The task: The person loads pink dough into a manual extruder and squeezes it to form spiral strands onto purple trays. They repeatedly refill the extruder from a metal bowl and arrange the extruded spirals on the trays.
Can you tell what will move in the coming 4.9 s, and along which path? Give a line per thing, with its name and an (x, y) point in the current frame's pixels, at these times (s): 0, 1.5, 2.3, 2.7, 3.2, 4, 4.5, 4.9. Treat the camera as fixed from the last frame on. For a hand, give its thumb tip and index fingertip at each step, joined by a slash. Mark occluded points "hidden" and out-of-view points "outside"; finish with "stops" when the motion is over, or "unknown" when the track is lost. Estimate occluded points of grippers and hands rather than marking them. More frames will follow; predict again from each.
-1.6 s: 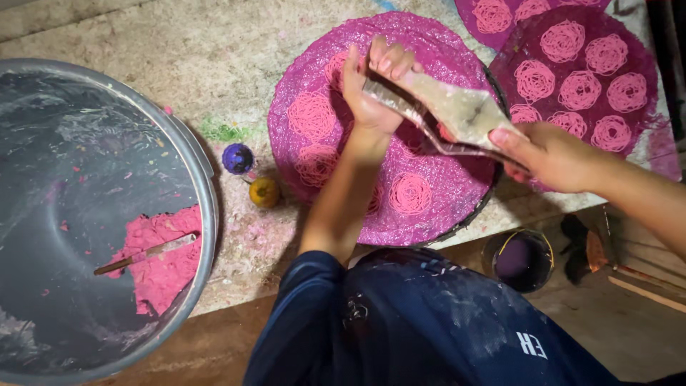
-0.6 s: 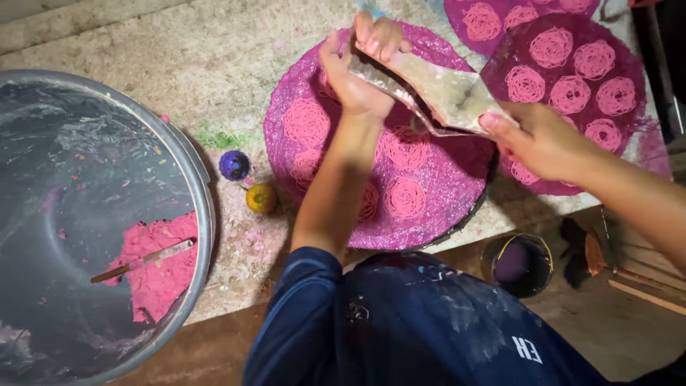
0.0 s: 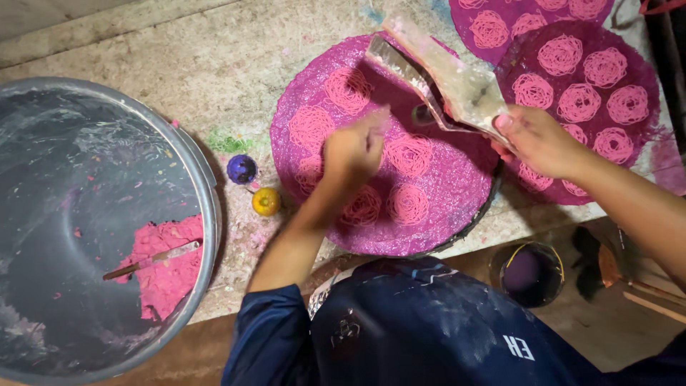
wooden hand-press dough extruder: (452, 94) (420, 78) (446, 20) (460, 79) outside (110, 318) outside outside
left hand: (377, 135)/(379, 113) (338, 23)/(345, 43) (360, 115)/(365, 88) (369, 153)/(362, 84) outside (141, 355)/(145, 317) outside/(62, 382) (156, 378)/outside
right hand: (496, 118)/(494, 143) (459, 83)/(474, 105) (485, 58)/(474, 79) (500, 150)/(485, 135) outside (102, 306)/(16, 317) (128, 354)/(98, 316) (168, 328)/(154, 313)

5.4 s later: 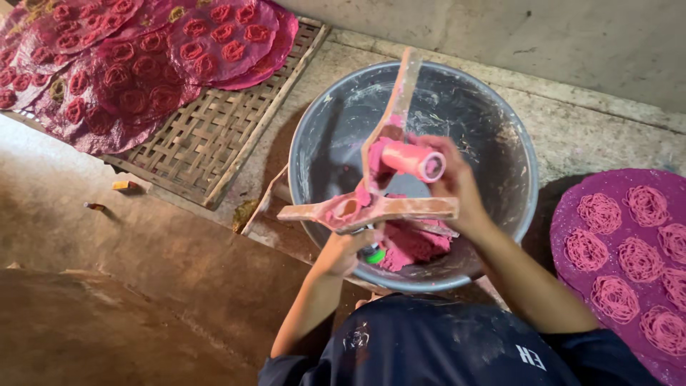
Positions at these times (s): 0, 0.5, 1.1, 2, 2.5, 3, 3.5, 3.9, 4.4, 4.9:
wooden hand-press dough extruder: (364, 198) (355, 184) (384, 207) (375, 197) (329, 180) (334, 183) (337, 183) (334, 189) (320, 173) (324, 177)
thin flat spatula stick: (427, 228) (427, 228) (427, 228) (427, 228) (394, 209) (408, 199) (413, 161) (407, 160) stops
lump of pink dough: (413, 242) (413, 242) (413, 242) (413, 242) (413, 242) (413, 242) (413, 242) (413, 242) (376, 219) (400, 225)
left hand: (378, 236)/(380, 222) (377, 212)/(377, 199) (401, 225)/(365, 169) (389, 210)/(382, 190) (349, 182)/(323, 158) (356, 186)/(342, 169) (356, 185)/(343, 172) (352, 182)/(337, 166) (346, 179)/(317, 156) (343, 178)/(302, 149)
right hand: (420, 170)/(413, 147) (413, 192)/(405, 174) (428, 170)/(406, 149) (390, 195)/(388, 185) (417, 200)/(400, 190) (428, 217)/(425, 204) (447, 171)/(441, 169) (455, 198)/(458, 209) (381, 227)/(382, 208) (367, 180)/(361, 185)

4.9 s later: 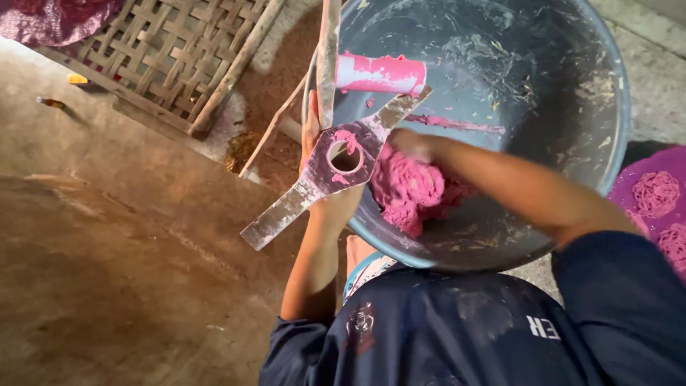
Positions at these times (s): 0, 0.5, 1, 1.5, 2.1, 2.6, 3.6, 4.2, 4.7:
wooden hand-press dough extruder: (343, 147) (354, 163) (358, 151) (358, 147) (351, 146) (346, 151) (352, 142) stops
lump of pink dough: (413, 188) (437, 188) (419, 187) (401, 188) (407, 203) (396, 182) (403, 173) (406, 191) (404, 182)
left hand: (368, 149)/(315, 104) (382, 150)/(313, 104) (385, 145)/(335, 103) (388, 152)/(347, 114) (383, 149)/(326, 96) (376, 148)/(321, 99) (383, 146)/(329, 90) (389, 151)/(354, 110) (386, 148)/(343, 100)
right hand: (381, 133)/(371, 137) (399, 231)/(381, 210) (456, 146)/(453, 163) (381, 194)/(386, 177) (414, 207)/(409, 206) (416, 227)/(397, 210) (399, 197)/(391, 186) (419, 217)/(401, 202) (440, 173)/(431, 169)

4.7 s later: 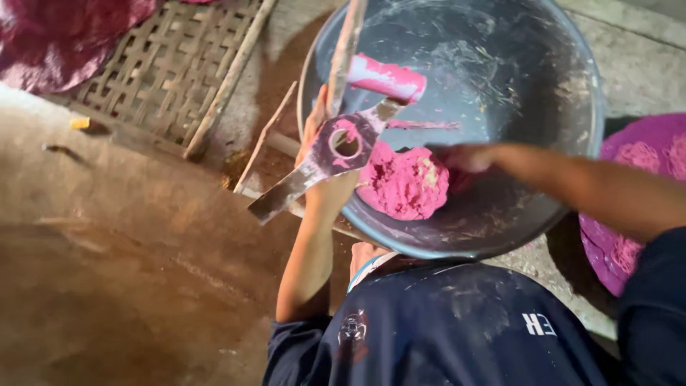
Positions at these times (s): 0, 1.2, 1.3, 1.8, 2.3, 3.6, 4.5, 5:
wooden hand-press dough extruder: (344, 134) (354, 137) (352, 135) (351, 129) (352, 124) (376, 157) (380, 151) (360, 119)
thin flat spatula stick: (413, 125) (411, 126) (376, 106) (406, 131) (454, 170) (472, 166) (503, 165) (425, 183)
lump of pink dough: (403, 182) (400, 202) stops
left hand: (373, 136)/(331, 94) (377, 139)/(345, 100) (374, 139)/(347, 105) (375, 137)/(330, 90) (372, 139)/(334, 79) (403, 163)/(395, 135) (402, 166)/(393, 128) (373, 136)/(364, 93)
right hand: (436, 170)/(428, 169) (423, 134)/(428, 120) (432, 129)/(431, 122) (421, 175)/(413, 165) (504, 178)/(480, 176) (545, 158)/(522, 155) (445, 181)/(429, 159) (456, 200)/(439, 175)

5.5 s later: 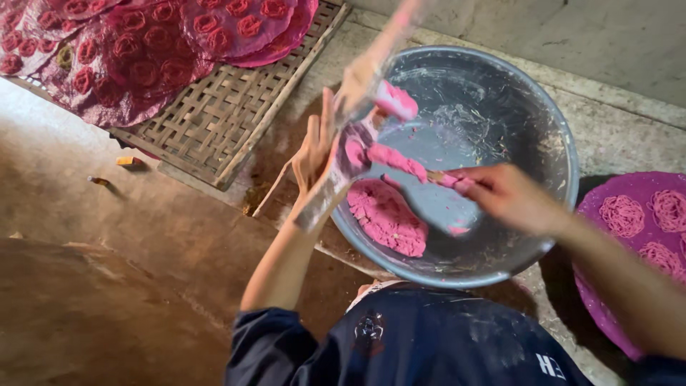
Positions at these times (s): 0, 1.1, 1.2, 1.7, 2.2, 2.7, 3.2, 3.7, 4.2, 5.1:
wooden hand-press dough extruder: (354, 139) (333, 140) (337, 133) (404, 144) (597, 265) outside outside (668, 261) (674, 256) (669, 245)
thin flat spatula stick: (427, 175) (395, 154) (391, 165) (377, 130) stops
left hand: (356, 143)/(337, 96) (340, 142)/(333, 102) (338, 138)/(328, 90) (404, 190)/(413, 173) (586, 282)/(594, 242) (671, 250)/outside (661, 192)/outside (602, 165)/(612, 166) (605, 157)/(616, 161) (597, 196)/(602, 221)
right hand: (448, 183)/(434, 177) (430, 174)/(416, 152) (419, 180)/(403, 161) (515, 154)/(491, 97) (665, 318)/outside outside outside/(682, 339) outside/(662, 327) outside outside

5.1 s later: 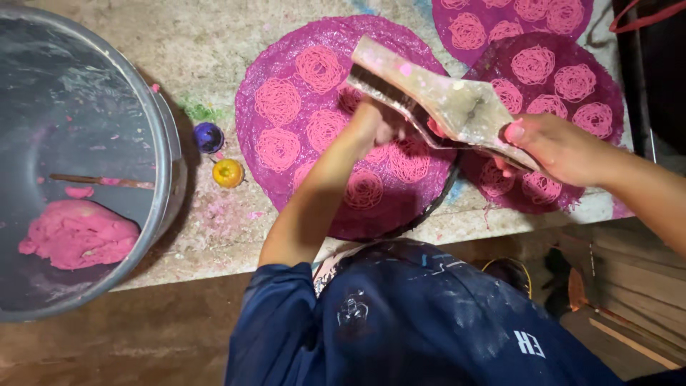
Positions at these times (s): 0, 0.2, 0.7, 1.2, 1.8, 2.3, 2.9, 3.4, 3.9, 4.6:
wooden hand-press dough extruder: (452, 115) (463, 105) (461, 123) (433, 81) (435, 62) (429, 51) (463, 58) outside outside outside
left hand: (388, 82)/(407, 101) (401, 129)/(400, 98) (342, 33)/(412, 1) (333, 12)/(355, 20) outside/(355, 3) outside (372, 13)/(415, 45) (331, 70)/(335, 69) (249, 167)/(239, 151) (261, 140)/(244, 128)
right hand: (507, 130)/(501, 163) (510, 121)/(500, 154) (523, 128)/(491, 155) (481, 88)/(488, 133) (484, 71)/(498, 118) (478, 58)/(488, 103) (517, 62)/(514, 107) (485, 19)/(482, 37) outside (451, 98)/(457, 93)

